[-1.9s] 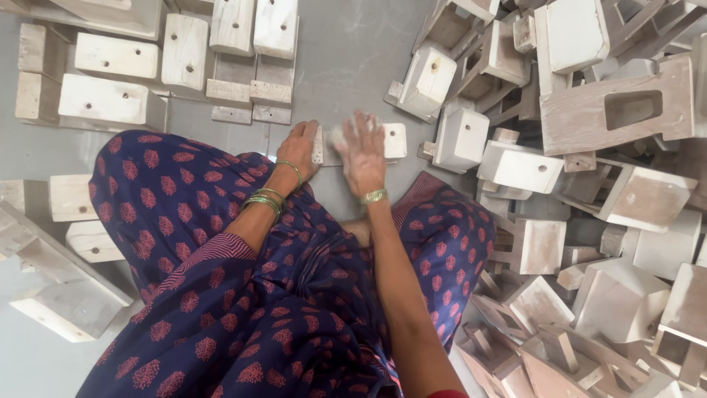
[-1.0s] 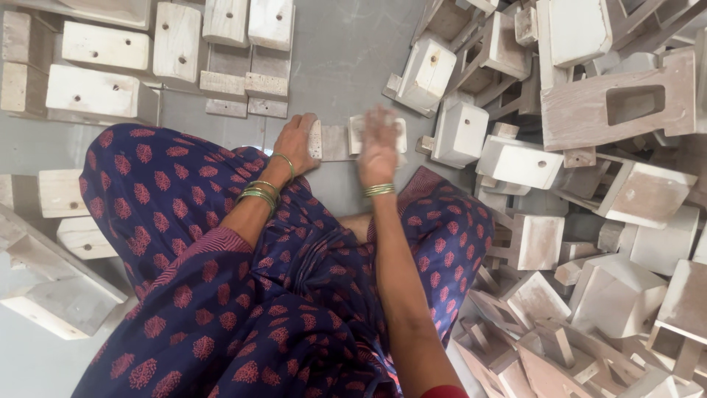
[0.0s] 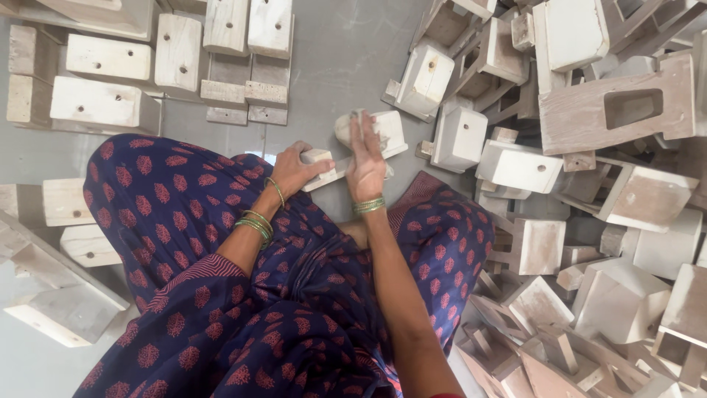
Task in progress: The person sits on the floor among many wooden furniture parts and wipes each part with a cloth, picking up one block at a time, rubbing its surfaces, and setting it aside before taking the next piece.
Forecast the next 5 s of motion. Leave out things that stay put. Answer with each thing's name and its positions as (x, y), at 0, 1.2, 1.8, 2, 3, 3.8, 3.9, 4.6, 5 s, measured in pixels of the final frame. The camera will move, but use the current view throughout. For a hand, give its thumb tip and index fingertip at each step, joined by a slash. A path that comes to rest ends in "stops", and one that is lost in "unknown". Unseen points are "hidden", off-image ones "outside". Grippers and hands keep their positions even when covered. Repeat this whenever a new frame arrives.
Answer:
grey wiping cloth: (351, 129) (333, 155) (347, 172) (340, 161) (347, 141) (338, 150) (332, 166) (327, 132) (341, 133)
wooden bracket with white block: (353, 153) (359, 141) (367, 150) (365, 143) (370, 137) (351, 128) (348, 127) (355, 131) (356, 128)
left hand: (332, 166)/(309, 150) (333, 155)/(325, 124) (343, 174)/(334, 134) (338, 168)/(332, 127) (345, 158)/(338, 123) (326, 153)/(320, 113) (326, 153)/(317, 110) (329, 153)/(321, 113) (326, 139)/(311, 100)
right hand: (366, 154)/(359, 119) (358, 150)/(353, 135) (354, 174)/(348, 159) (349, 158)/(345, 130) (350, 147)/(355, 133) (341, 149)/(348, 149) (349, 154)/(352, 152) (337, 137)/(335, 124) (335, 140)/(350, 123)

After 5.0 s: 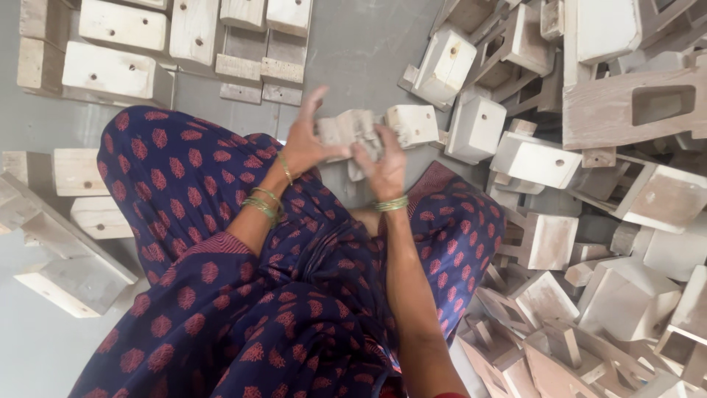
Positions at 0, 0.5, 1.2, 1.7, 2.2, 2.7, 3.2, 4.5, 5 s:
grey wiping cloth: (362, 138) (375, 152) (343, 195) (415, 158) (370, 179) (382, 163) (397, 142) (402, 153) (417, 160)
wooden bracket with white block: (379, 132) (383, 151) (394, 146) (381, 160) (373, 155) (362, 161) (363, 160) (367, 153) (372, 154)
left hand: (345, 145)/(327, 99) (332, 141)/(344, 148) (346, 140)/(351, 142) (335, 149)/(344, 139) (322, 139)/(330, 130) (335, 165)/(319, 140) (330, 175)/(310, 136) (331, 168)/(322, 130) (342, 161)/(324, 131)
right hand: (355, 146)/(373, 126) (343, 167)/(344, 141) (346, 183)/(343, 174) (437, 157)/(435, 147) (387, 185)/(375, 166) (387, 177)/(383, 163) (399, 161)/(394, 142) (389, 170)/(392, 147) (429, 163)/(432, 147)

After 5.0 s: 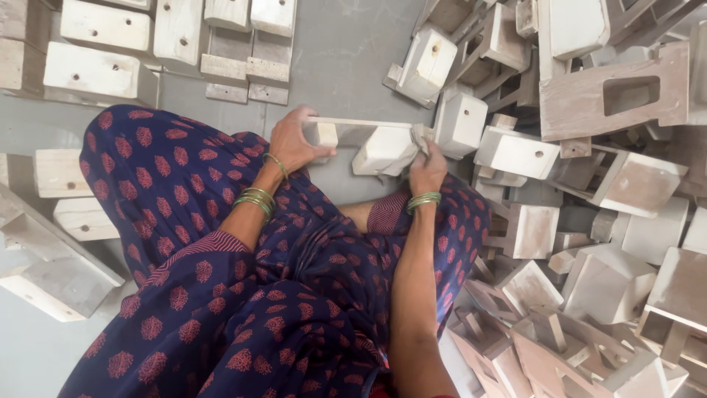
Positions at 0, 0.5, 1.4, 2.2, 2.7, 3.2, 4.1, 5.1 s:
grey wiping cloth: (411, 149) (378, 139) (388, 156) (417, 131) (369, 111) (338, 127) (344, 92) (346, 88)
wooden bracket with white block: (365, 143) (349, 146) (345, 132) (347, 105) (358, 89) (360, 84) (345, 114) (342, 108)
left hand: (333, 149)/(313, 117) (325, 125)/(308, 112) (311, 135)/(295, 91) (319, 106)/(289, 79) (332, 92)/(295, 76) (329, 76)/(318, 104) (299, 83)/(334, 113) (295, 76)/(333, 96)
right hand: (423, 152)/(427, 135) (390, 159)/(384, 136) (402, 129)/(401, 138) (428, 121)/(425, 124) (378, 119)/(380, 98) (340, 125)/(342, 97) (344, 124)/(335, 89) (325, 142)/(315, 106)

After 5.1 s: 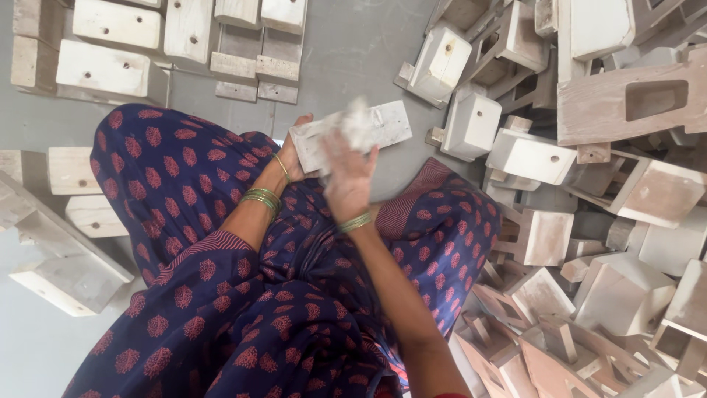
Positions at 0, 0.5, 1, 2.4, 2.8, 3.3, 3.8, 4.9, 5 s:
grey wiping cloth: (353, 125) (347, 105) (385, 140) (364, 131) (415, 118) (399, 108) (413, 144) (385, 144) (385, 143)
wooden bracket with white block: (350, 137) (348, 132) (341, 136) (348, 121) (361, 123) (363, 121) (363, 120) (221, 19) (221, 19)
wooden bracket with white block: (55, 247) (55, 247) (55, 247) (55, 247) (55, 247) (55, 247) (55, 247) (77, 228) (78, 227)
left hand: (309, 110)/(342, 126) (311, 108)/(339, 132) (305, 113)/(335, 137) (325, 127)/(320, 141) (340, 152)/(330, 134) (324, 160)/(339, 119) (327, 150)/(317, 108) unknown
right hand: (334, 170)/(326, 141) (332, 139)/(323, 110) (391, 151)/(389, 114) (352, 144)/(363, 123) (409, 126)/(422, 103) (396, 138)/(386, 112) (434, 140)/(439, 124) (399, 142)/(401, 129) (399, 140)/(400, 128)

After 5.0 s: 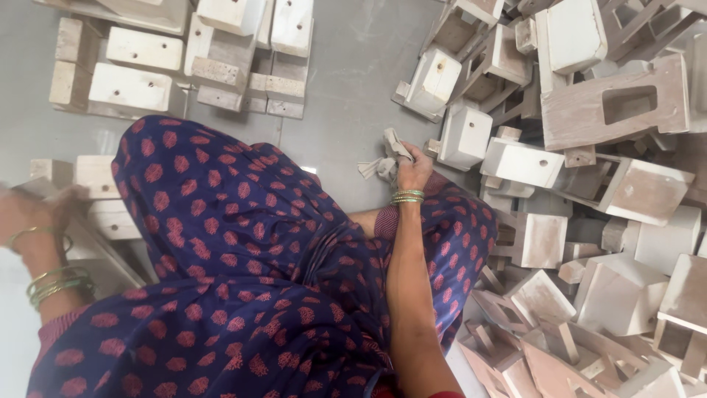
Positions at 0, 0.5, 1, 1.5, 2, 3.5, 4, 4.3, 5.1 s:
grey wiping cloth: (388, 158) (392, 151) (414, 144) (428, 146) (423, 150) (388, 161) (393, 177) (376, 114) (343, 129)
wooden bracket with white block: (83, 243) (43, 236) (261, 116) (337, 131) (330, 120) (338, 130) (343, 123) (366, 131) (374, 132)
left hand: (84, 193)/(19, 196) (13, 196)/(20, 202) (324, 163)/(344, 111) (398, 152)/(409, 135) (386, 133)/(399, 110) (318, 150)/(310, 109) (326, 150)/(314, 108) (330, 159)/(323, 113) (331, 151)/(327, 126)
right hand: (402, 155)/(403, 142) (405, 149)/(406, 136) (432, 144)/(436, 127) (445, 147)/(451, 135) (435, 152)/(441, 137) (392, 165)/(388, 161) (399, 155)/(403, 146) (378, 134)/(377, 119) (346, 158)/(339, 140)

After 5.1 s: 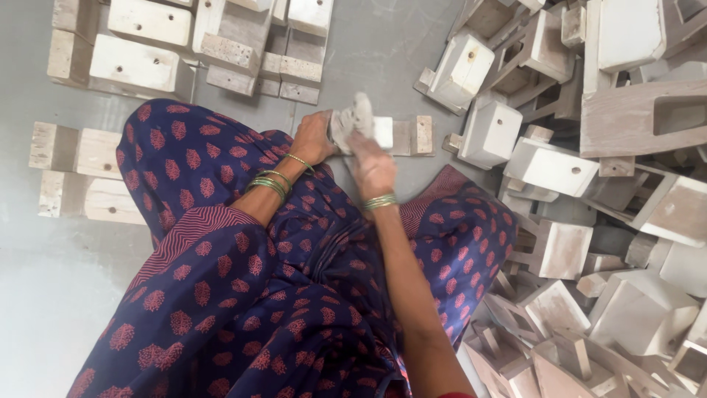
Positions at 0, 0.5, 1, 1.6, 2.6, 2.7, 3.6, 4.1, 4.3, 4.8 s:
grey wiping cloth: (353, 124) (352, 121) (410, 130) (384, 119) (395, 132) (400, 125) (434, 148) (416, 119) (400, 151) (398, 121)
left hand: (341, 145)/(338, 119) (342, 148)/(336, 122) (361, 147)/(343, 125) (357, 122)/(347, 126) (349, 112)/(340, 125) (348, 114)/(342, 126) (363, 161)/(357, 120) (360, 162)/(353, 115) (367, 164)/(347, 109) (365, 165)/(369, 96)
right hand: (355, 153)/(349, 135) (359, 151)/(346, 135) (425, 142)/(424, 124) (387, 137)/(391, 121) (411, 152)/(401, 141) (407, 153)/(403, 140) (461, 150)/(459, 130) (398, 147)/(391, 122) (411, 153)/(407, 129) (393, 154)/(382, 125)

